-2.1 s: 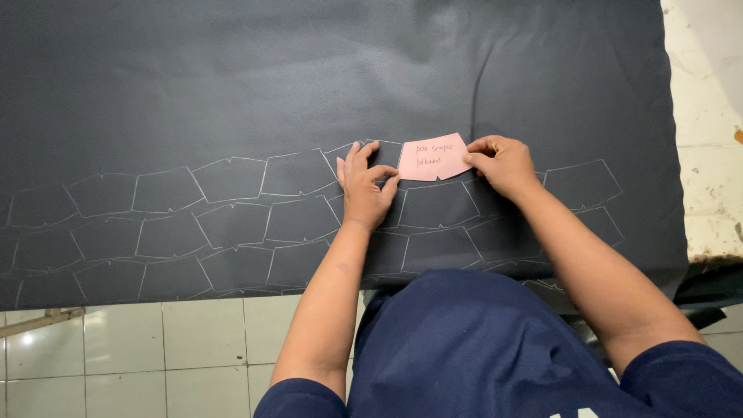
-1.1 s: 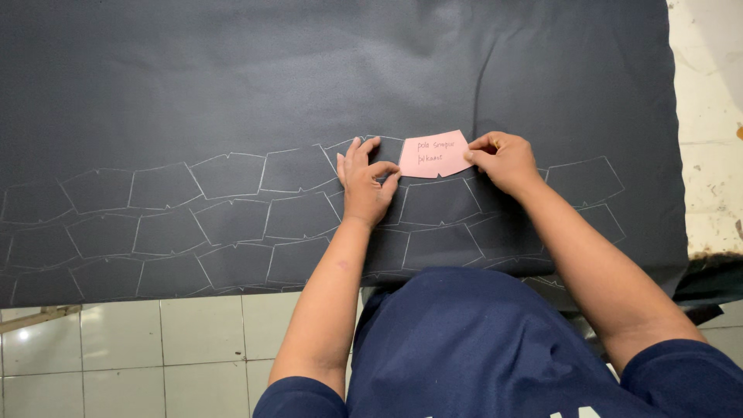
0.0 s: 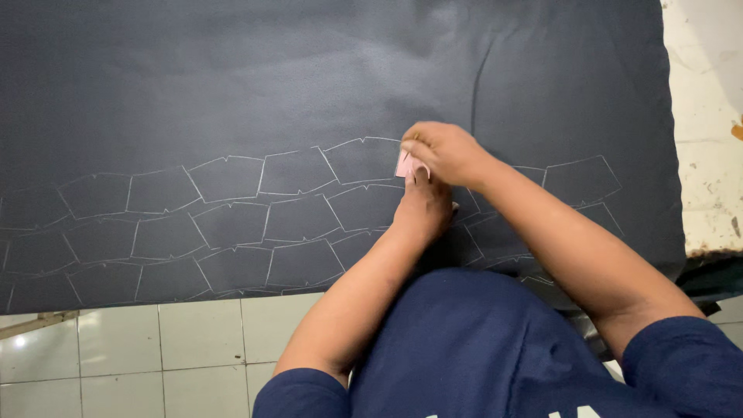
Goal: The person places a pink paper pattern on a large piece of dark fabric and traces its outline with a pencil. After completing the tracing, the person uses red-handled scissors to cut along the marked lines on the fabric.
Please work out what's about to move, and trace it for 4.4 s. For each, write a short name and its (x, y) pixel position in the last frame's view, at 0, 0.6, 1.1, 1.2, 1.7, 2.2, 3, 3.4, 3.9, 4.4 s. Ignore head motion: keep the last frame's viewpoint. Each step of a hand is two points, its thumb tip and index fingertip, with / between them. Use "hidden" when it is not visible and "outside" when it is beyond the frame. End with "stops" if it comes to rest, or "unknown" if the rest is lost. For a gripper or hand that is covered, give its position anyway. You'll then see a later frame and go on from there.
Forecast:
pink paper pattern: (409, 164) (413, 156) (435, 149) (437, 149) (449, 149) (451, 151) (453, 149) (454, 150) (447, 148) (442, 156)
thin yellow pencil: (406, 154) (407, 129) (454, 125) (465, 123) (487, 156) (466, 168) (450, 175) (448, 176) (422, 176) (486, 152)
left hand: (454, 210)/(441, 177) (451, 207)/(438, 161) (450, 211)/(445, 163) (449, 209)/(452, 162) (455, 169)/(451, 164) (451, 142)/(446, 164) (450, 137)/(444, 164) (446, 134)/(434, 152) (436, 123)/(432, 145) (424, 174)/(426, 163)
right hand: (407, 143)/(406, 144) (399, 127)/(403, 125) (449, 122)/(451, 121) (460, 120)/(462, 119) (482, 155)/(483, 154) (462, 169)/(466, 166) (448, 180)/(447, 174) (444, 181)/(443, 176) (424, 183)/(418, 179) (475, 150)/(470, 147)

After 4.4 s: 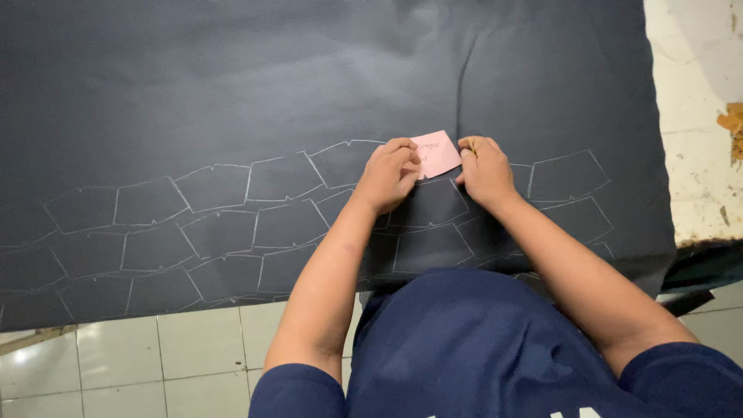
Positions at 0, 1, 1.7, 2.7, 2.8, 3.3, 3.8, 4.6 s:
pink paper pattern: (430, 156) (491, 136) (488, 139) (489, 139) (488, 139) (472, 139) (509, 122) (480, 134)
thin yellow pencil: (474, 150) (539, 119) (532, 119) (534, 120) (533, 120) (502, 134) (467, 149) (499, 103)
left hand: (413, 174)/(414, 163) (456, 160)/(449, 130) (448, 157)/(446, 136) (462, 160)/(449, 133) (461, 161)/(448, 133) (500, 174)/(488, 153) (498, 185)/(493, 169) (501, 170)/(494, 148)
right hand: (463, 149)/(458, 146) (519, 134)/(525, 112) (514, 137)/(523, 123) (516, 134)/(524, 120) (515, 135)/(522, 121) (491, 111)/(486, 112) (457, 152)/(462, 150) (487, 109)/(486, 108)

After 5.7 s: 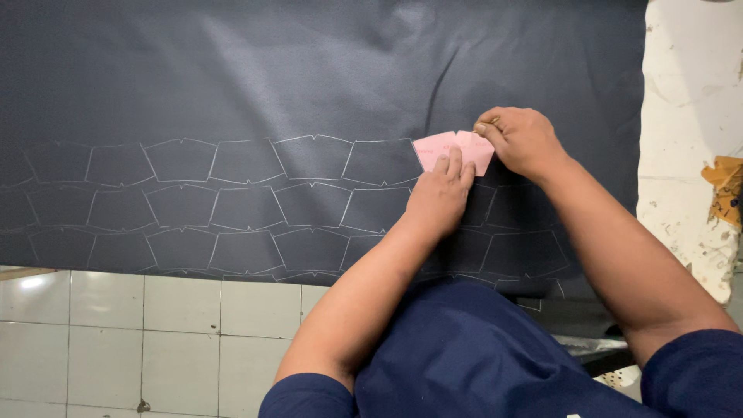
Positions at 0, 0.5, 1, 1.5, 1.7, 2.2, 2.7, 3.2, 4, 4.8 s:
pink paper pattern: (454, 149) (466, 152) (473, 156) (476, 155) (475, 155) (475, 150) (466, 158) (522, 153) (532, 158) (531, 160)
thin yellow pencil: (484, 125) (518, 133) (503, 172) (508, 173) (506, 173) (452, 176) (505, 140) (605, 143) hidden hidden
left hand: (463, 188)/(469, 160) (462, 181)/(470, 171) (468, 138)/(455, 147) (468, 133)/(456, 140) (466, 134)/(456, 141) (456, 135)/(455, 145) (450, 176)/(450, 123) (509, 174)/(508, 171) (490, 179)/(489, 169) (491, 180)/(490, 171)
right hand: (479, 125)/(479, 125) (508, 134)/(507, 133) (498, 175)/(496, 175) (500, 175)/(497, 176) (498, 176)/(497, 173) (451, 181)/(446, 177) (485, 164)/(504, 145) (559, 153)/(564, 150) (565, 162)/(569, 150) (564, 166)/(568, 156)

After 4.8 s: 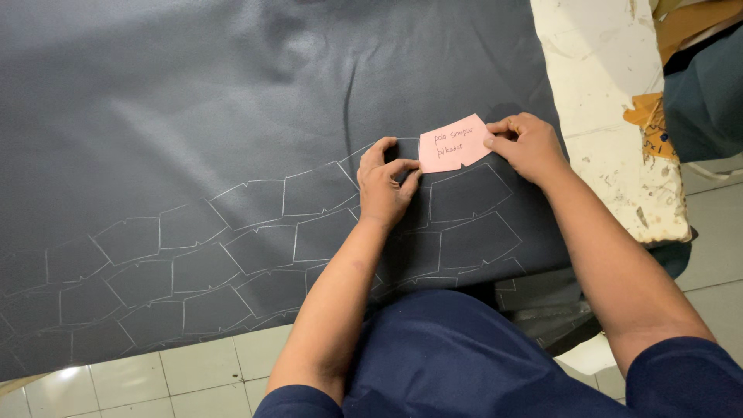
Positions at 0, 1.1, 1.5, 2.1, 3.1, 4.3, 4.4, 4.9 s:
pink paper pattern: (454, 144) (428, 156) (482, 127) (434, 142) (464, 137) stops
thin yellow pencil: hidden (425, 154) (433, 139) (444, 116) (494, 115) (483, 162) (482, 164) (454, 173)
left hand: (420, 174)/(416, 166) (460, 194)/(456, 167) (462, 194)/(462, 166) (460, 180)/(463, 157) (451, 182)/(465, 145) (444, 154)/(455, 152) (459, 147)/(458, 149) (449, 127)/(453, 131)
right hand: (488, 141)/(491, 129) (425, 143)/(425, 144) (411, 147)/(417, 147) (436, 119)/(437, 121) (489, 116)/(489, 115) (475, 168)/(473, 162) (473, 169)/(473, 164) (444, 176)/(438, 172)

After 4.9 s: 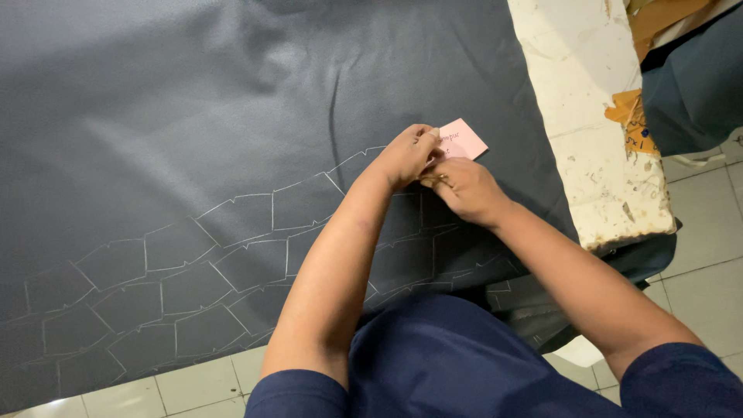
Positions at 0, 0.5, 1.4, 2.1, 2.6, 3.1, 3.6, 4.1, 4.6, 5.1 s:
pink paper pattern: (455, 142) (451, 145) (343, 152) stops
thin yellow pencil: (441, 179) (495, 165) (451, 192) (283, 215) (124, 234) (56, 123) outside (3, 174) stops
left hand: (434, 133)/(438, 136) (438, 178)/(424, 136) (277, 252)/(259, 234) (193, 347)/(178, 322) (89, 350)/(75, 332) outside outside outside stops
right hand: (432, 183)/(425, 179) (489, 172)/(480, 172) (442, 207)/(447, 187) (290, 223)/(288, 200) (135, 229)/(130, 211) (69, 118)/(55, 90) (22, 139)/(31, 128) (15, 173)/(21, 153) outside outside

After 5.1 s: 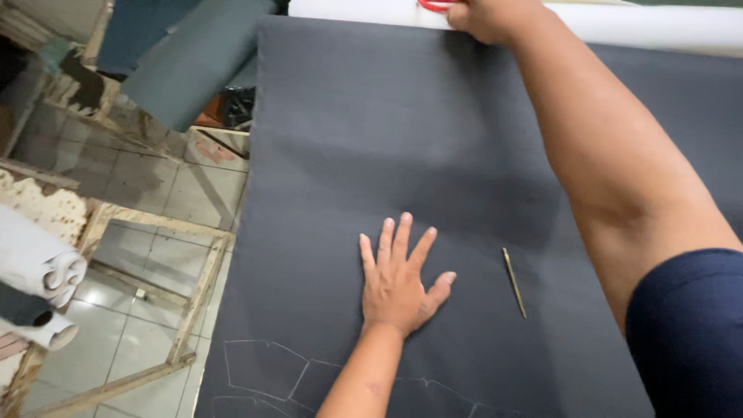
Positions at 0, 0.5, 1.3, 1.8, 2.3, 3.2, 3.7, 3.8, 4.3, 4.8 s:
red-handled scissors: (437, 5) (727, 360) outside outside outside outside outside outside outside outside
large dark fabric sheet: (493, 232) (493, 232) (493, 232) (493, 232) (493, 232) outside outside outside outside outside
left hand: (452, 276)/(430, 228) (448, 281)/(429, 233) outside/(541, 394) outside outside outside outside outside outside outside
right hand: (445, 15)/(456, 12) (649, 373)/(648, 393) outside outside outside outside outside outside outside outside

